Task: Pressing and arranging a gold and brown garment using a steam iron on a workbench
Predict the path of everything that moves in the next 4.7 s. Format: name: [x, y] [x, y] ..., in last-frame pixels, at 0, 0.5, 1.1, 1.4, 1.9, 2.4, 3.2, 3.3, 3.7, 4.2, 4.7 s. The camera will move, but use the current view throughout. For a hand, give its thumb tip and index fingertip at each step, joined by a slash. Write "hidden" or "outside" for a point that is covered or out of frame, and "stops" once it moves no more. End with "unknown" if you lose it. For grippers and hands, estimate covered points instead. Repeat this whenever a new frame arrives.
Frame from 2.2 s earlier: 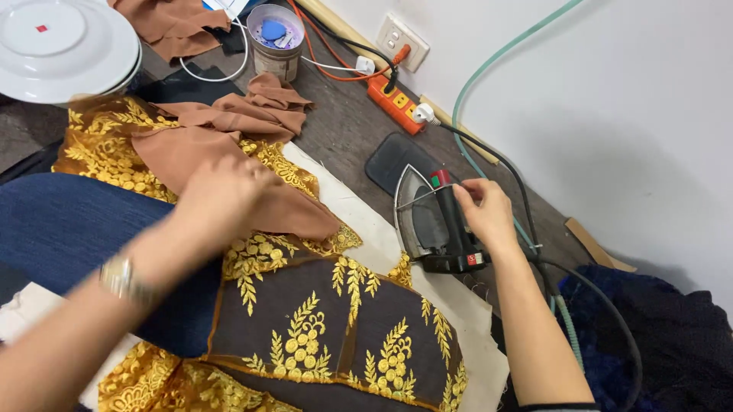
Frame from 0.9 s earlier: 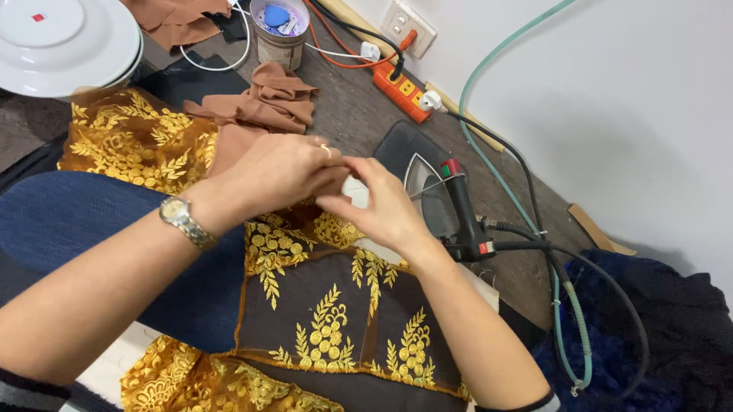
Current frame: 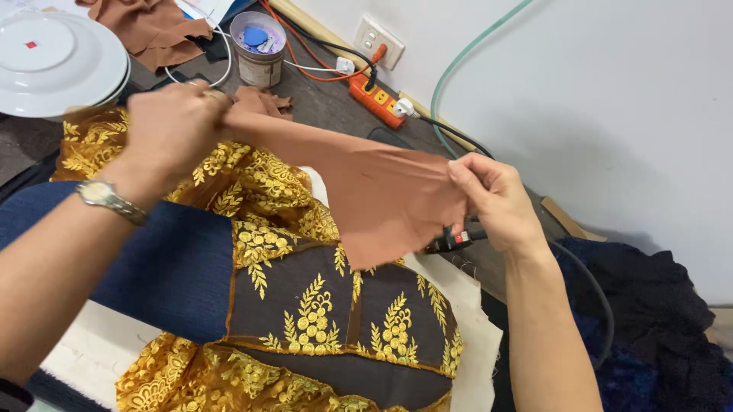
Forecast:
brown pressing cloth: [366, 183] [341, 151] [269, 86] [303, 85] [279, 195] [350, 192] [315, 201] [334, 195] [287, 146] [289, 187] [292, 168]
left hand: [221, 124]/[218, 117] [195, 54]/[200, 62] outside outside [180, 85]/[154, 96] [285, 188]/[313, 157] [345, 164]/[352, 179] [345, 153]/[346, 170] [284, 83]/[289, 92] [319, 156]/[346, 172] [343, 118]/[352, 120]
right hand: [451, 169]/[449, 183] [491, 165]/[483, 179] [235, 180]/[274, 131] [272, 165]/[279, 159] [426, 173]/[412, 197] [403, 186]/[394, 190] [350, 224]/[351, 163] [333, 216]/[344, 203] [413, 221]/[414, 221] [363, 209]/[359, 139] [320, 237]/[323, 221]

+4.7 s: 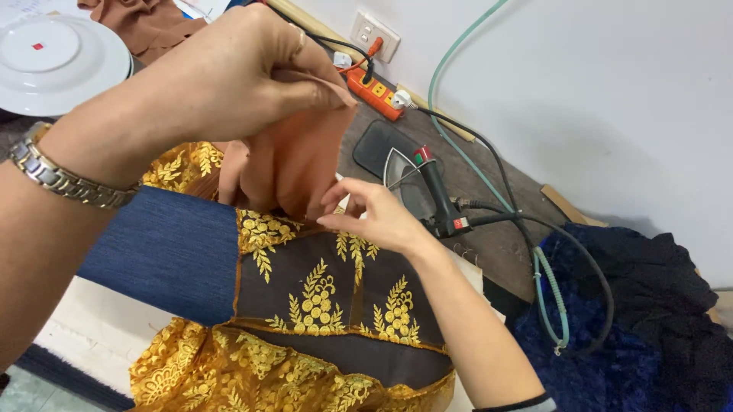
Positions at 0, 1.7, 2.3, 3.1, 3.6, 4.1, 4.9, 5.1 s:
steam iron with black handle: [426, 195] [426, 195] [426, 195] [415, 189] [467, 215] [374, 305] [397, 210] [421, 207]
brown pressing cloth: [292, 154] [295, 264] [286, 252] [299, 224] [299, 257] [278, 241] [294, 267] [292, 270]
right hand: [321, 223]/[324, 208] [443, 292]/[429, 280] [363, 297]/[363, 253] [412, 158]/[416, 176] [482, 186]/[489, 225] [351, 336]/[404, 314] [377, 164]/[422, 185] [407, 168]/[450, 194]

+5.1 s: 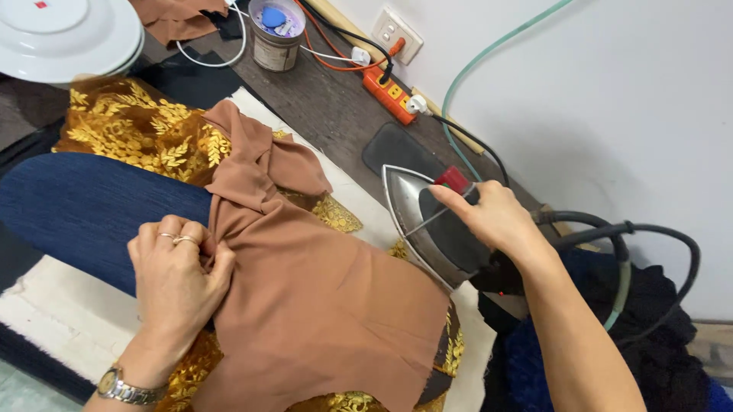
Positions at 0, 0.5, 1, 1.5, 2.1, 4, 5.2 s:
steam iron with black handle: [447, 232] [387, 321] [303, 304] [373, 285] [430, 196] [427, 188] [427, 188]
brown pressing cloth: [309, 286] [282, 279] [260, 244] [260, 244] [290, 256] [266, 165] [239, 123]
gold embroidered lace garment: [137, 132] [137, 132] [137, 132] [137, 132] [137, 132] [316, 319] [317, 320]
left hand: [223, 246]/[208, 255] [218, 238]/[200, 255] [146, 227]/[155, 240] [158, 212]/[166, 246] [174, 222]/[167, 249] [295, 105]/[266, 94] [241, 251]/[251, 216]
right hand: [434, 189]/[475, 220] [386, 313]/[408, 291] [268, 319]/[335, 303] [348, 260]/[401, 274] [419, 156]/[454, 187] [460, 305]/[451, 282] [453, 321]/[459, 288]

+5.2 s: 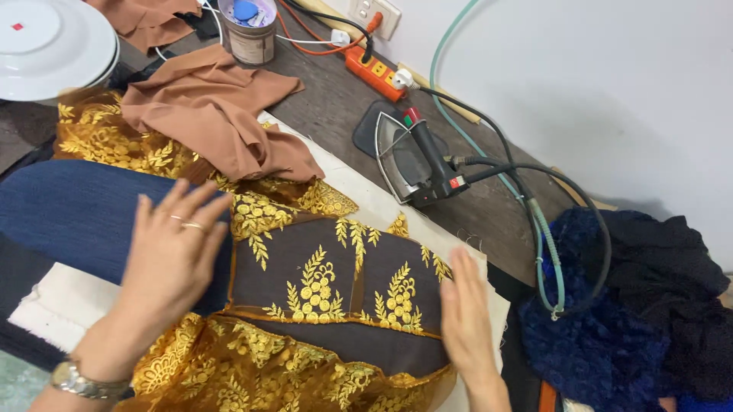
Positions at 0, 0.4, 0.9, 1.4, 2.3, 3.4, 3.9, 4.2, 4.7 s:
brown pressing cloth: [218, 114] [218, 114] [218, 114] [218, 114] [218, 114] [218, 114] [222, 114] [225, 114] [280, 155]
gold embroidered lace garment: [315, 298] [315, 296] [325, 299] [384, 348] [397, 339] [387, 313] [386, 310] [385, 305] [405, 324]
left hand: [225, 232]/[231, 198] [240, 262]/[230, 216] [266, 300]/[245, 303] [335, 364]/[321, 356] [396, 327]/[399, 267] [318, 270]/[306, 220] [214, 168]/[216, 152] [207, 140]/[205, 140] [338, 149]/[331, 167]
right hand: [446, 283]/[452, 251] [438, 276]/[437, 254] [474, 300]/[470, 321] [506, 394]/outside [438, 291]/[438, 255] [458, 273]/[458, 244] [451, 257]/[441, 237] [440, 241]/[422, 227] [355, 193]/[356, 167]

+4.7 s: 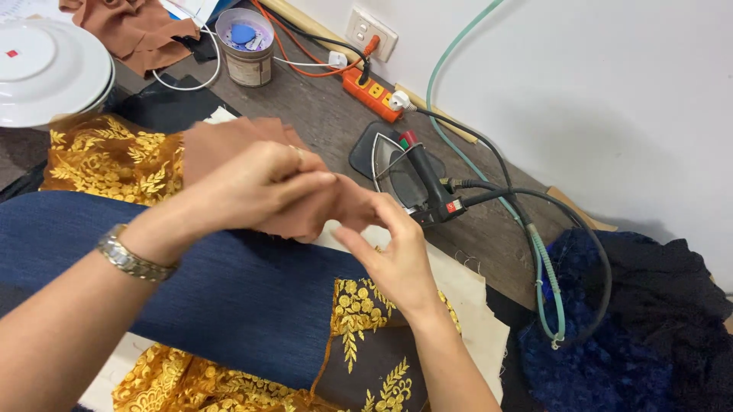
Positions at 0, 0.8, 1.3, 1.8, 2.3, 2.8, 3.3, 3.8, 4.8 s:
steam iron with black handle: [413, 180] [413, 180] [413, 180] [413, 180] [413, 180] [413, 180] [413, 180] [408, 180] [501, 375]
brown pressing cloth: [269, 183] [313, 215] [350, 228] [325, 265] [302, 291] [295, 293] [301, 282] [307, 270] [292, 289]
left hand: [326, 180]/[320, 197] [357, 209]/[349, 213] [330, 228]/[345, 207] [277, 330]/[299, 319] [331, 379]/[309, 383] [383, 399]/[399, 330] [387, 392]/[404, 324] [383, 347]/[404, 317] [356, 370]/[361, 315]
right hand: [343, 226]/[345, 198] [405, 228]/[414, 214] [442, 252]/[432, 244] [495, 341]/[482, 330] [454, 360]/[443, 334] [445, 293]/[446, 297] [425, 332]/[427, 292] [412, 174]/[424, 167] [525, 379]/[525, 378]

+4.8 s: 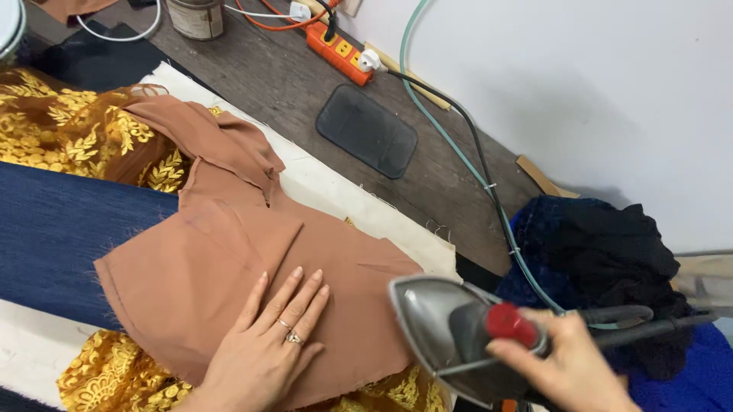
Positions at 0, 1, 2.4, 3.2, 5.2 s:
steam iron with black handle: [470, 340] [384, 316] [373, 296] [382, 157] [378, 141]
brown pressing cloth: [252, 263] [256, 273] [258, 275] [253, 245] [269, 270]
left hand: [324, 343]/[327, 288] [228, 350]/[219, 282] [163, 220]/[169, 205] [157, 224]/[157, 206] unknown
right hand: [492, 342]/[492, 340] [387, 311]/[408, 307] [367, 266]/[414, 287] [377, 122]/[411, 155] [462, 296]/[450, 281]

